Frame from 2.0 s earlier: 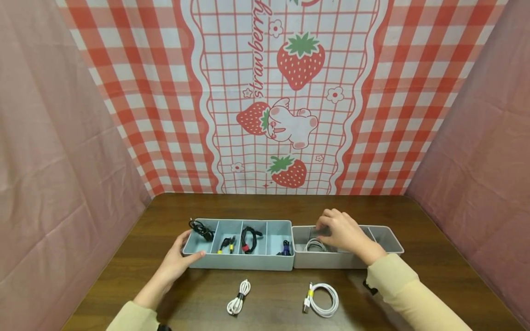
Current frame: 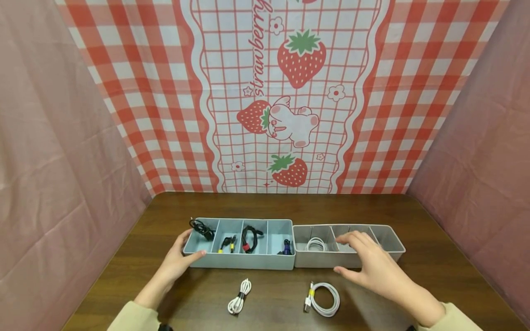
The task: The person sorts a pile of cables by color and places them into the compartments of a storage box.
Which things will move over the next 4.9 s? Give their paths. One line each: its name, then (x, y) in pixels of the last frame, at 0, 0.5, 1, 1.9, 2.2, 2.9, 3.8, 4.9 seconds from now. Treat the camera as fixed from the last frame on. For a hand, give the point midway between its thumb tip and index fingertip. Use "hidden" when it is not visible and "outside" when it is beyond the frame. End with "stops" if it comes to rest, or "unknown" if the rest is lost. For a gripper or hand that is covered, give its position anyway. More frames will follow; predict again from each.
coiled white cable with yellow tie: (323, 299) (323, 299) (323, 299) (321, 297) (321, 296) (327, 296) (332, 280) (346, 260)
right hand: (339, 254) (337, 275) (336, 290) (332, 292) (333, 287) (336, 281) (341, 270) (355, 251)

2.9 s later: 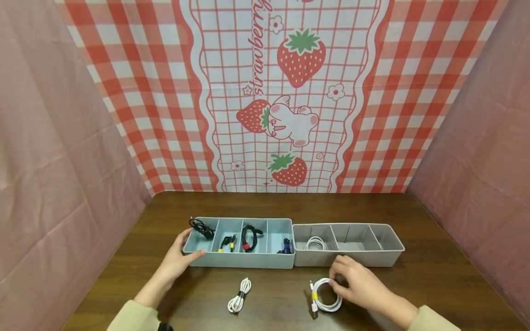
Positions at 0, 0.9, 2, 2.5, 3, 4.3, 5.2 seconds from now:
coiled white cable with yellow tie: (326, 295) (332, 279) (345, 259) (352, 247) (357, 237) (357, 234) (352, 239)
right hand: (335, 280) (341, 269) (355, 250) (362, 238) (368, 228) (367, 227) (358, 231)

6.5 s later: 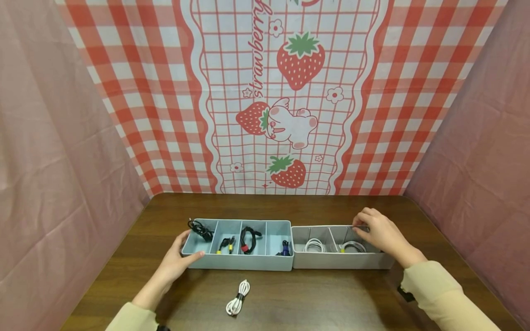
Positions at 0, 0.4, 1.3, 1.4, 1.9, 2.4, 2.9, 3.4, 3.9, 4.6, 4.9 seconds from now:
right hand: (357, 228) (359, 225) (353, 220) (352, 220) (343, 219) (326, 220) (309, 225) (289, 229) (272, 243) (254, 272) (251, 285)

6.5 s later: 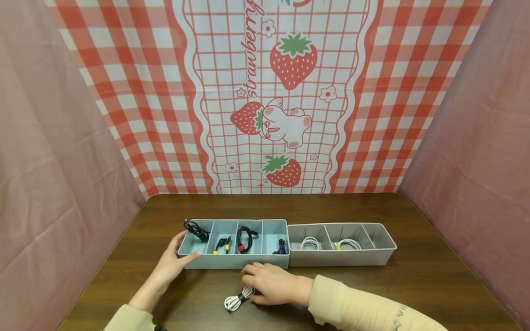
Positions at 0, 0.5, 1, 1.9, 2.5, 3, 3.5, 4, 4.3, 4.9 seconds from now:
bundled white cable with black tie: (239, 298) (244, 297) (249, 296) (264, 289) (276, 278) (284, 270) (291, 262) (301, 254) (308, 249) (328, 239)
right hand: (252, 291) (257, 292) (260, 291) (271, 285) (283, 274) (290, 266) (298, 258) (308, 250) (316, 245) (335, 237)

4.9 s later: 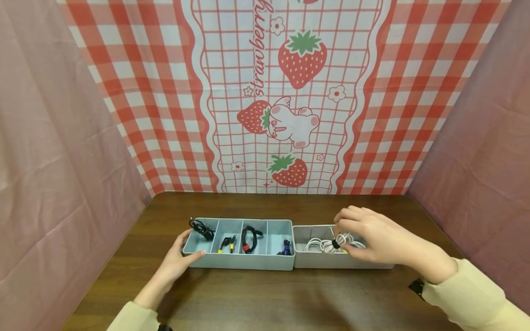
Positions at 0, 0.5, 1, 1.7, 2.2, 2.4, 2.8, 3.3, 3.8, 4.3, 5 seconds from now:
bundled white cable with black tie: (335, 243) (349, 236) (362, 230) (376, 225) (384, 224) (387, 225) (393, 227) (395, 234) (393, 242) (392, 245) (387, 242)
right hand: (343, 240) (356, 234) (368, 229) (382, 224) (389, 224) (395, 224) (400, 228) (401, 234) (399, 240) (395, 243) (389, 240)

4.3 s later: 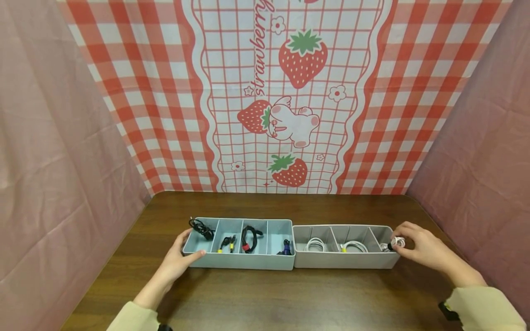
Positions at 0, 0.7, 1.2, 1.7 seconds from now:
right hand: (395, 243) (389, 240) (390, 239) (395, 232)

